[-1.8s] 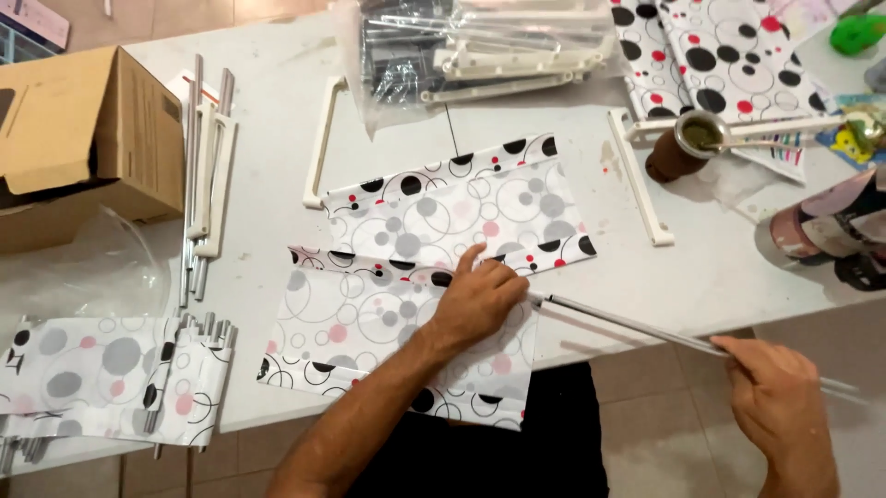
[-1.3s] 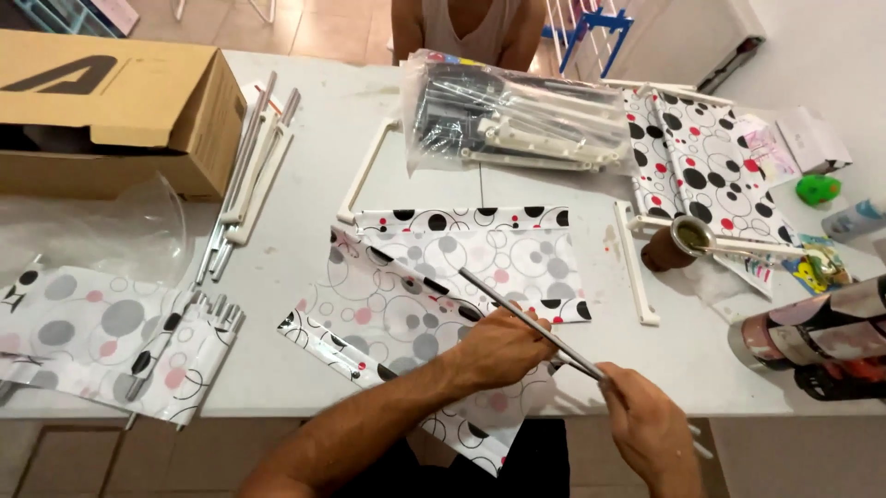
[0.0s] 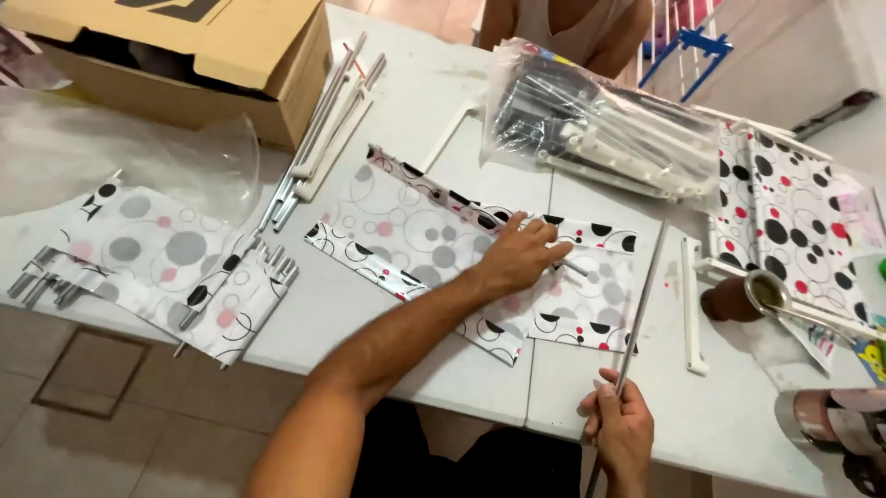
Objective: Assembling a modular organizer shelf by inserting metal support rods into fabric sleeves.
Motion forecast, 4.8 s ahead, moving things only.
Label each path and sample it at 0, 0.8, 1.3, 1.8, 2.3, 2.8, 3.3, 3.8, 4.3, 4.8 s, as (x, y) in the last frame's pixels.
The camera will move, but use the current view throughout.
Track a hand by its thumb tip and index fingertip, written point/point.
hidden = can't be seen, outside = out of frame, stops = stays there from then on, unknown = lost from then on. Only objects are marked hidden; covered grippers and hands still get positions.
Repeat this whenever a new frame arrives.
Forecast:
circle-patterned fabric sleeve: (426, 256) (436, 249) (434, 243) (438, 244) (444, 248) (458, 286) (473, 301) (465, 308) (476, 323) (471, 313)
metal support rod: (482, 214) (500, 262) stops
metal support rod: (626, 367) (613, 359) (592, 433) (631, 481) (623, 443) (494, 355) (460, 338) (447, 366) stops
left hand: (552, 255)/(568, 247) (478, 341)/(485, 340) (486, 350)/(493, 335) (489, 343)/(491, 336) (489, 346)/(492, 348) (497, 356)/(500, 361) (533, 380)/(527, 386) (517, 392)/(523, 354) (428, 244)/(411, 208) (429, 238)/(407, 198)
right hand: (606, 385)/(595, 373) (611, 396)/(595, 375) (623, 465)/(618, 443) (648, 497)/(643, 479) (621, 446)/(617, 432) (583, 425)/(592, 401) (589, 392)/(588, 380) (600, 344)/(623, 326) (576, 320)/(605, 298) (574, 319)/(602, 291)

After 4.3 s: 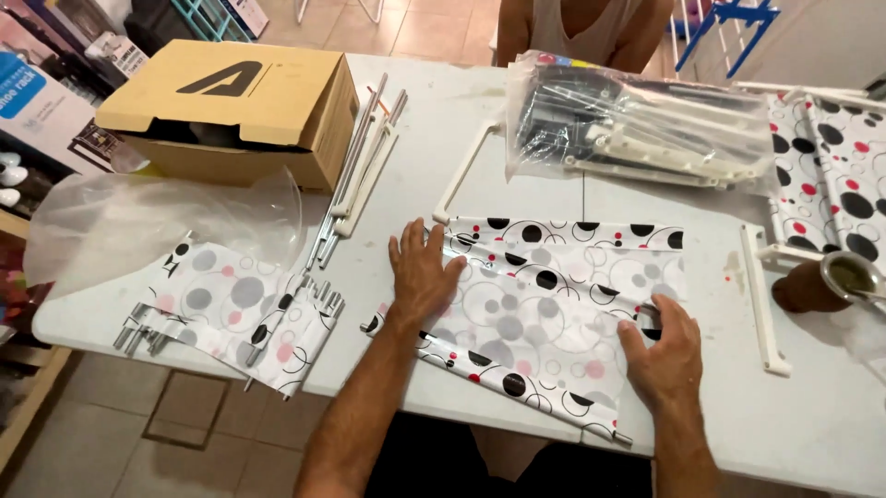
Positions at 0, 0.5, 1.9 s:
circle-patterned fabric sleeve: (519, 336) (513, 327) (499, 325)
white plastic side bracket: (465, 169) (465, 169) (757, 403)
left hand: (463, 262)/(443, 229) (463, 257)/(438, 220) (499, 403)/(505, 385)
right hand: (625, 326)/(656, 300) (621, 325)/(650, 293) (760, 391)/(727, 388)

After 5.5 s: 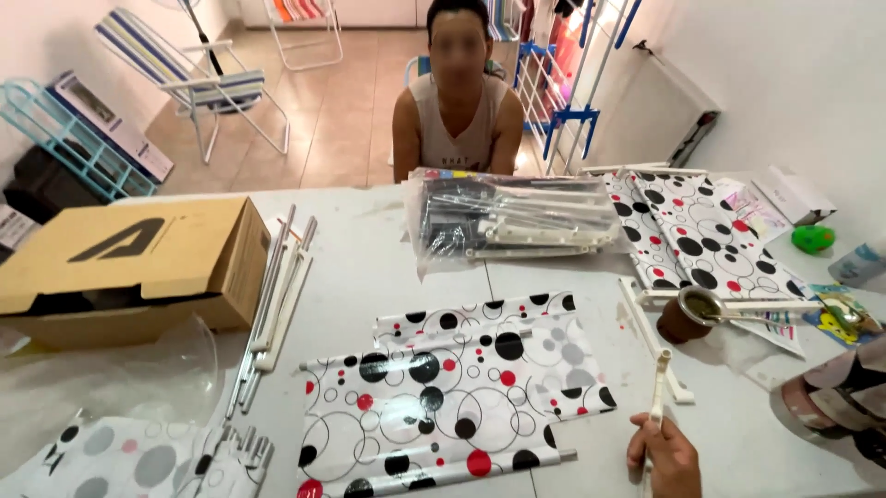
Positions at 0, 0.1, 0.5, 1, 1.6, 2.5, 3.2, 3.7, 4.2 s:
white plastic side bracket: (656, 422) (658, 419) (654, 425) (652, 441) (653, 461) (657, 459) (660, 453) (657, 441) (656, 440)
right hand: (651, 418)/(632, 427) (651, 418)/(632, 429) (646, 429)/(631, 435) (644, 441)/(631, 444) (644, 445)/(631, 445) (643, 446)/(636, 444) (645, 445)/(640, 444) (642, 443)/(638, 439) (640, 441)/(635, 439)

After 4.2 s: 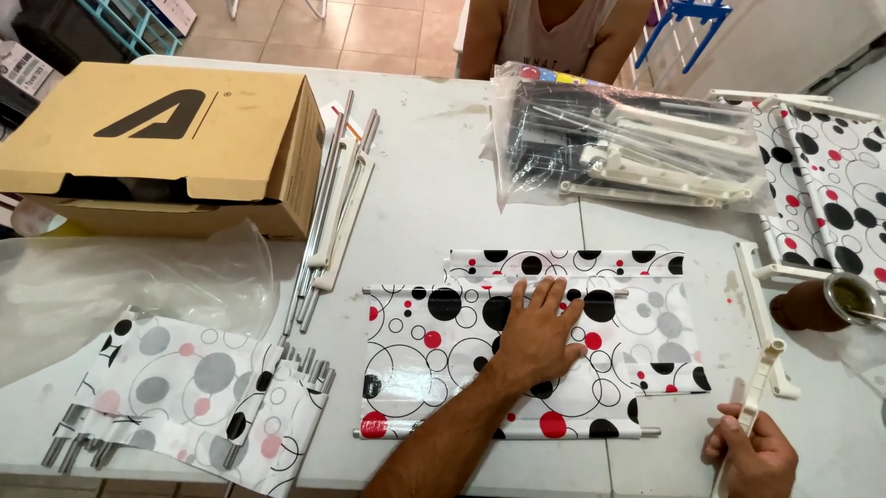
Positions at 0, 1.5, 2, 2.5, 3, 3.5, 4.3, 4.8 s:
circle-patterned fabric sleeve: (496, 362) (496, 362) (496, 362) (496, 362) (496, 362) (489, 360) (531, 362) (528, 362)
metal support rod: (494, 292) (494, 292) (494, 292) (494, 292) (494, 292) (488, 291) (520, 296) (508, 300)
white plastic side bracket: (748, 419) (744, 428) (747, 438) (788, 430) (719, 397) (706, 412) (662, 358) (711, 366)
left hand: (585, 349)/(580, 305) (583, 350)/(578, 306) (586, 348)/(580, 303) (579, 335)/(568, 300) (581, 337)/(571, 299) (573, 300)/(571, 289) (612, 296)/(601, 303) (605, 296)/(595, 300)
right hand: (728, 416)/(720, 411) (730, 415)/(719, 411) (751, 412)/(723, 415) (759, 416)/(759, 388) (730, 408)/(740, 371) (716, 408)/(708, 374) (663, 311)/(660, 272) (731, 305)/(697, 322)

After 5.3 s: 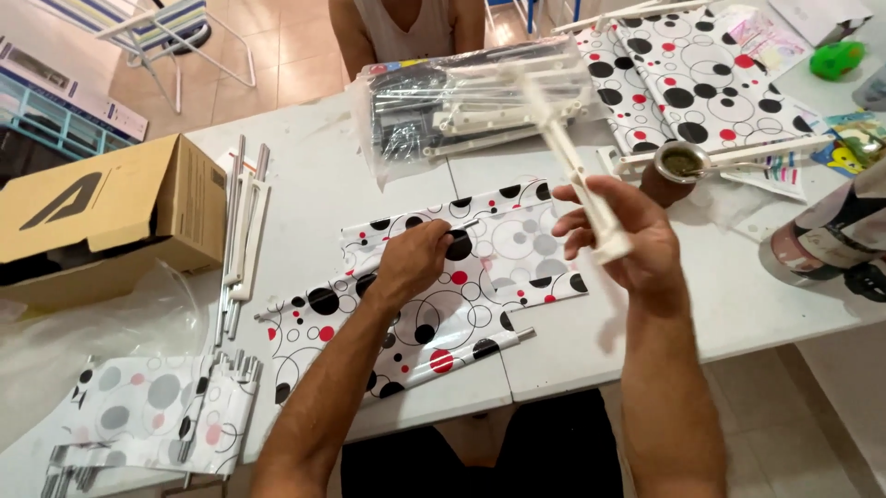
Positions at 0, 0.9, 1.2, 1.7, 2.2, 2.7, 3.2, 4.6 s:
circle-patterned fabric sleeve: (390, 315) (412, 299) (410, 298) (415, 294) (410, 286) (405, 288) (418, 291) (382, 308)
metal support rod: (367, 270) (385, 251) (381, 250) (373, 251) (369, 247) (368, 251) (371, 249) (380, 254)
white plastic side bracket: (568, 163) (526, 235) (530, 259) (535, 264) (535, 263) (538, 270) (524, 272) (515, 290)
left hand: (447, 235)/(449, 244) (460, 219)/(459, 227) (467, 216)/(464, 225) (468, 212)/(461, 226) (472, 213)/(462, 231) (476, 218)/(471, 230) (476, 215)/(478, 222) (539, 381)/(507, 359)
right hand: (610, 231)/(596, 183) (531, 217)/(516, 205) (522, 240)/(507, 202) (524, 240)/(508, 202) (516, 250)/(507, 204) (515, 253)/(511, 206) (503, 255)/(503, 206) (521, 330)/(530, 294)

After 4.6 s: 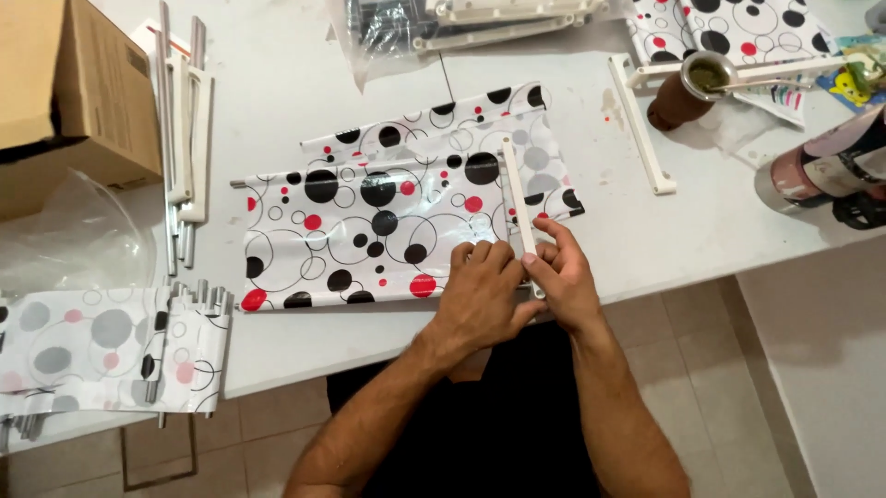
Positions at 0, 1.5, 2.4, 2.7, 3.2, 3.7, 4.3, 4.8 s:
circle-patterned fabric sleeve: (377, 232) (381, 236) (389, 242) (388, 232) (377, 219) (532, 108) (547, 121) (457, 236)
metal support rod: (368, 169) (353, 190) (379, 189) (382, 180) (383, 137) (673, 97) (668, 151) (487, 295)
metal support rod: (385, 300) (391, 304) (392, 310) (392, 301) (340, 297) (361, 126) (383, 124) (451, 162)
white plastic side bracket: (522, 214) (537, 216) (538, 207) (540, 207) (550, 225) (471, 255) (455, 258) (320, 287)
left hand: (549, 308)/(514, 287) (550, 291)/(536, 290) (540, 293)/(538, 292) (531, 293)/(538, 288) (445, 302)/(441, 283) (391, 246)/(387, 237) (375, 223)/(380, 212) (361, 185)/(369, 173)
right hand: (527, 256)/(536, 218) (558, 262)/(555, 215) (549, 268)/(551, 222) (549, 267)/(567, 219) (527, 304)/(557, 238) (542, 239)/(585, 182) (540, 237)/(544, 232) (451, 346)/(440, 320)

